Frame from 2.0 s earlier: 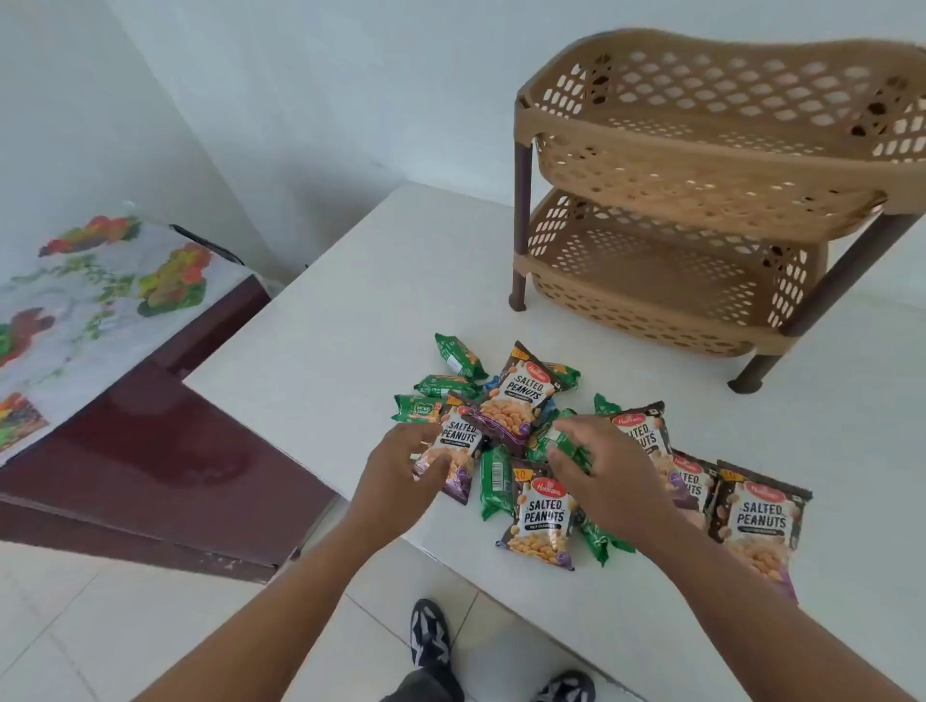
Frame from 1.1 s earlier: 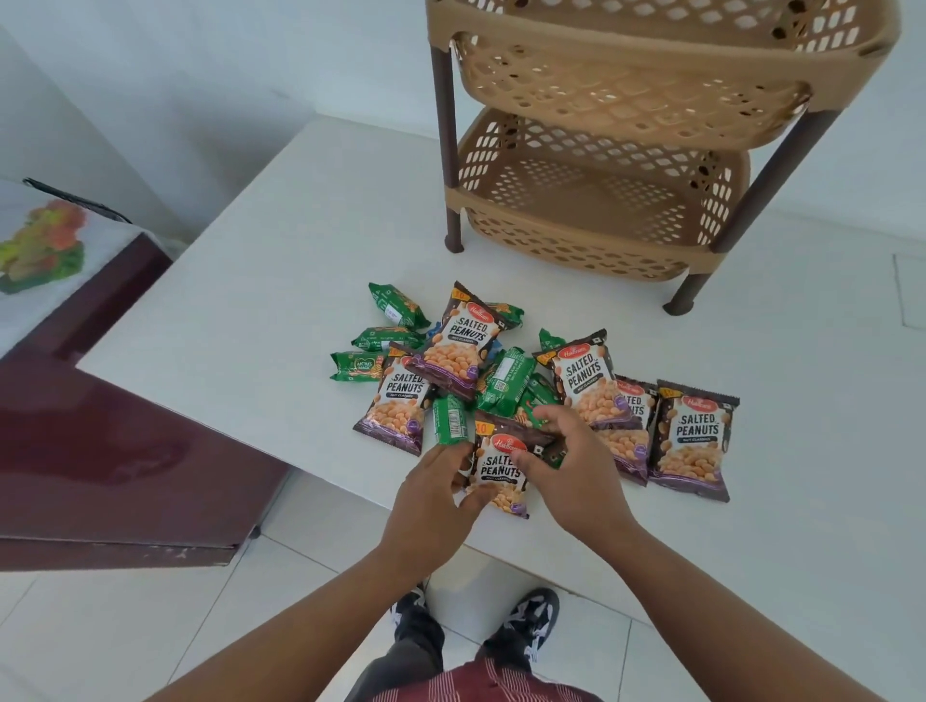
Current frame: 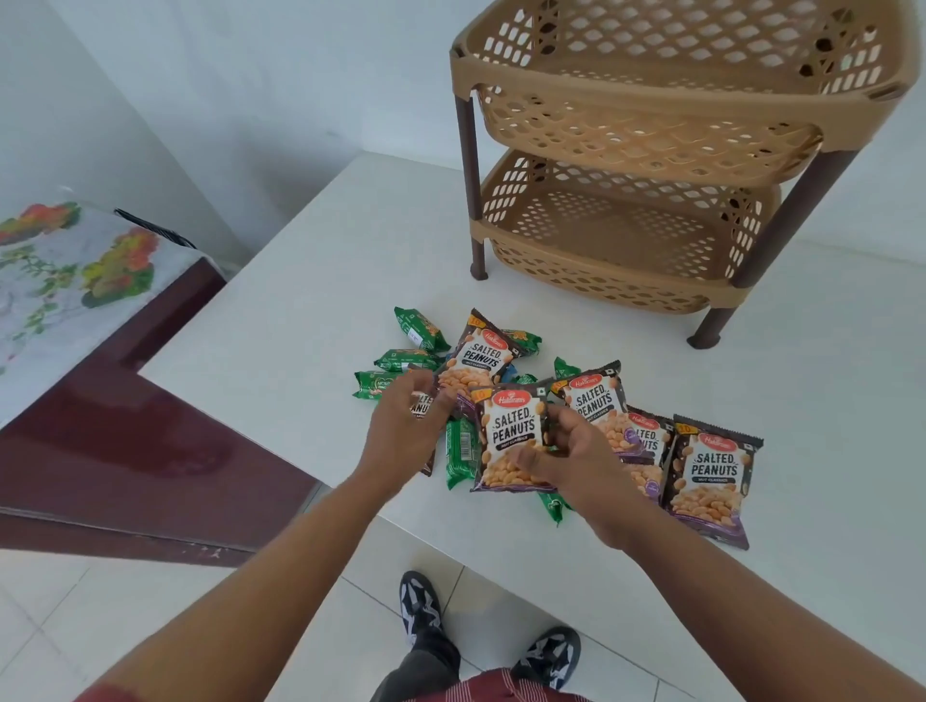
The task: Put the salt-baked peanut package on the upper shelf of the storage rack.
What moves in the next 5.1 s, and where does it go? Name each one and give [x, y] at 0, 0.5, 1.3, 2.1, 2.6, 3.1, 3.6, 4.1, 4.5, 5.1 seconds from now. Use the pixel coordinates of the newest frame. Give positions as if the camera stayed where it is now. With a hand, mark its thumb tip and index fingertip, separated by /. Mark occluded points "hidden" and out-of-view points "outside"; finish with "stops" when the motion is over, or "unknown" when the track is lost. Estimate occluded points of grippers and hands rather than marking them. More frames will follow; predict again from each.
salted peanuts packet: [512, 436] [537, 400] [568, 307] outside outside [629, 40] [623, 57] stops
salted peanuts packet: [477, 360] [479, 363] [453, 262] [418, 2] outside [569, 72] [573, 85] [576, 87] [575, 84] [560, 54]
left hand: [454, 386]/[441, 379] [485, 359]/[460, 338] [464, 250]/[452, 232] outside outside [575, 38]/outside [561, 54]/[564, 48] [566, 52]/[572, 43] [582, 30]/[580, 19] outside
right hand: [508, 456]/[520, 415] [531, 413]/[554, 382] [556, 321]/[568, 292] [536, 30]/outside outside [630, 60]/[659, 32] [621, 68]/[644, 38] [620, 63]/[639, 40] [619, 51]/[651, 26] outside

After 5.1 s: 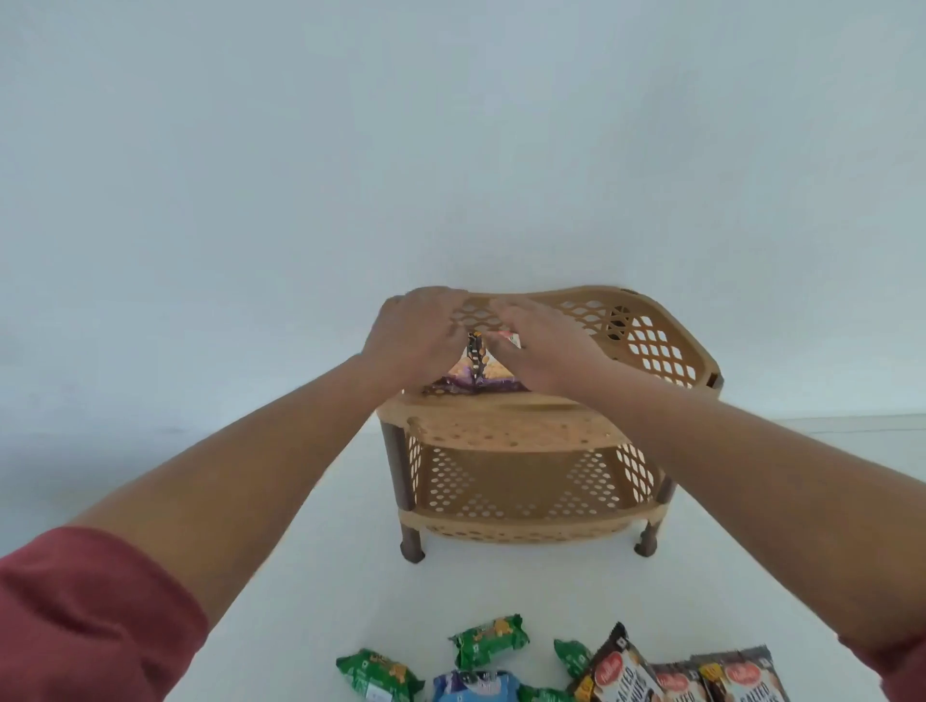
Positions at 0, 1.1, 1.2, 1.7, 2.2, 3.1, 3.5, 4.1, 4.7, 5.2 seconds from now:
salted peanuts packet: outside outside outside outside outside [561, 566] [520, 375] [554, 324] [563, 345] [568, 353]
salted peanuts packet: [622, 680] [622, 680] [622, 680] [625, 690] [637, 694] [669, 509] [634, 365] [628, 321] [604, 342] [602, 348]
left hand: [458, 322]/[469, 298] outside outside outside outside [559, 547]/[526, 507] [534, 365]/[521, 352] [556, 320]/[532, 306] [563, 338]/[546, 306] [562, 346]/[542, 321]
right hand: [489, 337]/[496, 304] outside/[672, 648] outside/[652, 656] outside/[644, 669] outside/[665, 690] [656, 509]/[672, 481] [627, 359]/[634, 346] [630, 322]/[637, 305] [623, 333]/[628, 285] [619, 341]/[607, 305]

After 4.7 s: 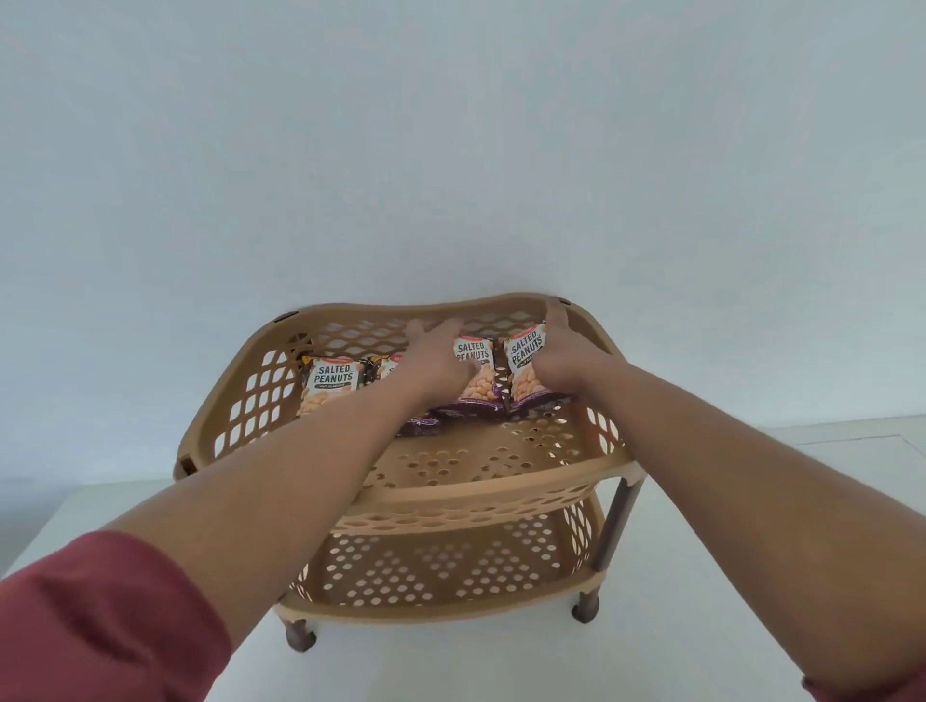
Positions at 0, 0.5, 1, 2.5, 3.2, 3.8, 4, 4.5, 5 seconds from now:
left hand: [477, 363]/[460, 321] [476, 372]/[456, 338] [476, 375]/[451, 341] [449, 357]/[432, 329] outside outside outside outside outside
right hand: [550, 355]/[557, 292] [546, 364]/[535, 316] [529, 371]/[526, 355] [471, 356]/[466, 335] outside outside outside outside outside

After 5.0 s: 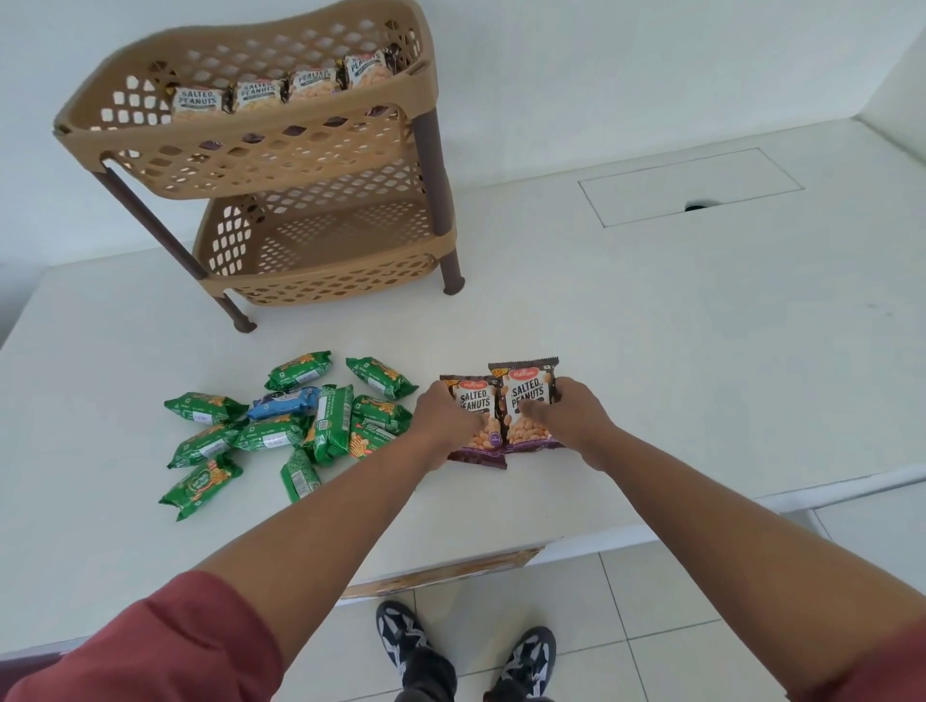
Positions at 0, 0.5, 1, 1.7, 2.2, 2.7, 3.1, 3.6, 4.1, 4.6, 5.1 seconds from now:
salted peanuts packet: [476, 417] [488, 419] [442, 384] [274, 262] outside [138, 33] [239, 132] [251, 144] stops
salted peanuts packet: [528, 404] [539, 400] [520, 376] [395, 243] outside [281, 13] [310, 100] [323, 106] [325, 126] [317, 126] [324, 128]
left hand: [484, 421]/[461, 403] [499, 432]/[463, 385] [461, 404]/[449, 378] [282, 271]/[271, 233] [54, 3]/outside [120, 58]/[134, 36] [206, 125]/[232, 125] [222, 129]/[253, 119] [244, 127]/[253, 135] stops
right hand: [522, 402]/[534, 404] [531, 399]/[551, 395] [505, 378]/[517, 366] [373, 228]/[383, 218] outside [280, 29]/outside [311, 89]/[297, 77] [316, 70]/[306, 89] [309, 103]/[307, 115] [285, 103]/[288, 113] [302, 136]/[288, 125]

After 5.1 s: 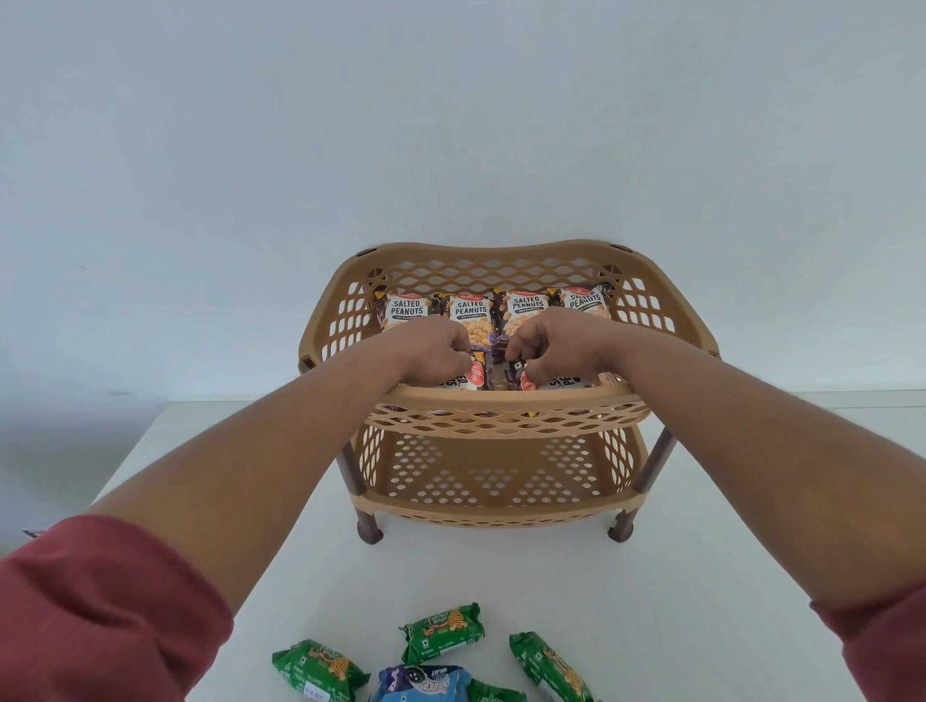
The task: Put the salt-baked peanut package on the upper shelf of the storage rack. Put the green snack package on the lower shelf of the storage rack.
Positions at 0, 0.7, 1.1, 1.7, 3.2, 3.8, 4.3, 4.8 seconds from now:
salted peanuts packet: [464, 375] [464, 374] [463, 373] [443, 372] stops
left hand: [469, 356]/[467, 356] [470, 357]/[472, 357] [471, 354]/[473, 354] [462, 312]/[466, 309] outside outside outside outside
right hand: [524, 375]/[507, 359] [532, 367]/[533, 354] [528, 354]/[531, 349] [531, 307]/[532, 318] outside outside outside outside

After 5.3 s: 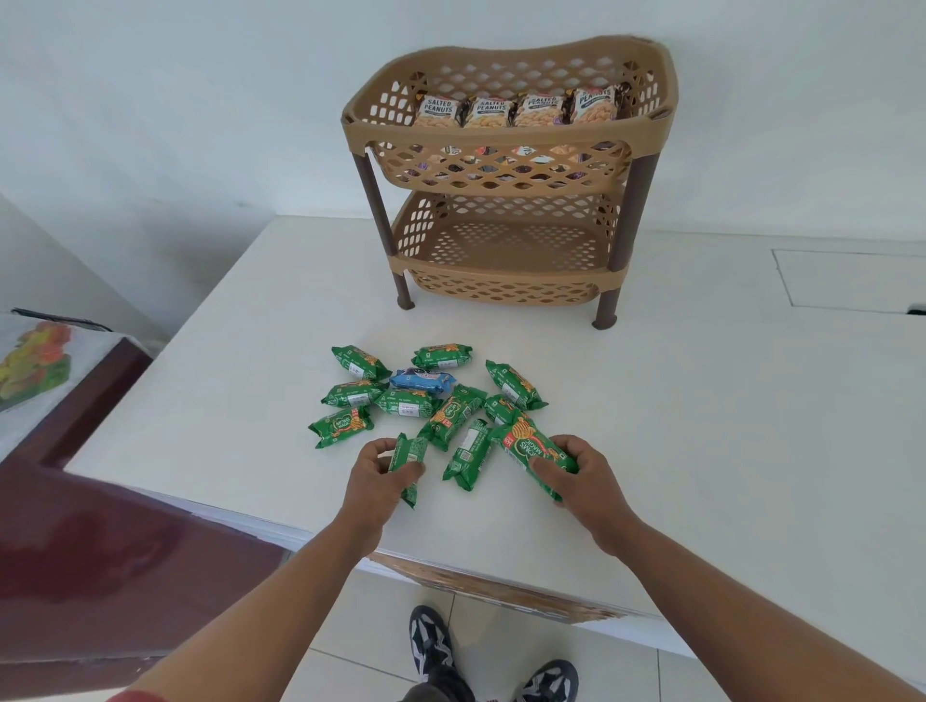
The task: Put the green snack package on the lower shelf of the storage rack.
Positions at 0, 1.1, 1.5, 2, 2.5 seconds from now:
green snack packet: [408, 466] [399, 273] [431, 231] [462, 222] [471, 251]
green snack packet: [534, 452] [496, 281] [519, 245] [520, 228] [499, 239]
left hand: [419, 467]/[402, 448] [410, 276]/[413, 271] [436, 242]/[439, 229] [471, 237]/[471, 207] [445, 263]/[473, 233]
right hand: [532, 461]/[536, 453] [477, 271]/[498, 276] [504, 227]/[543, 238] [508, 207]/[546, 206] [505, 234]/[512, 230]

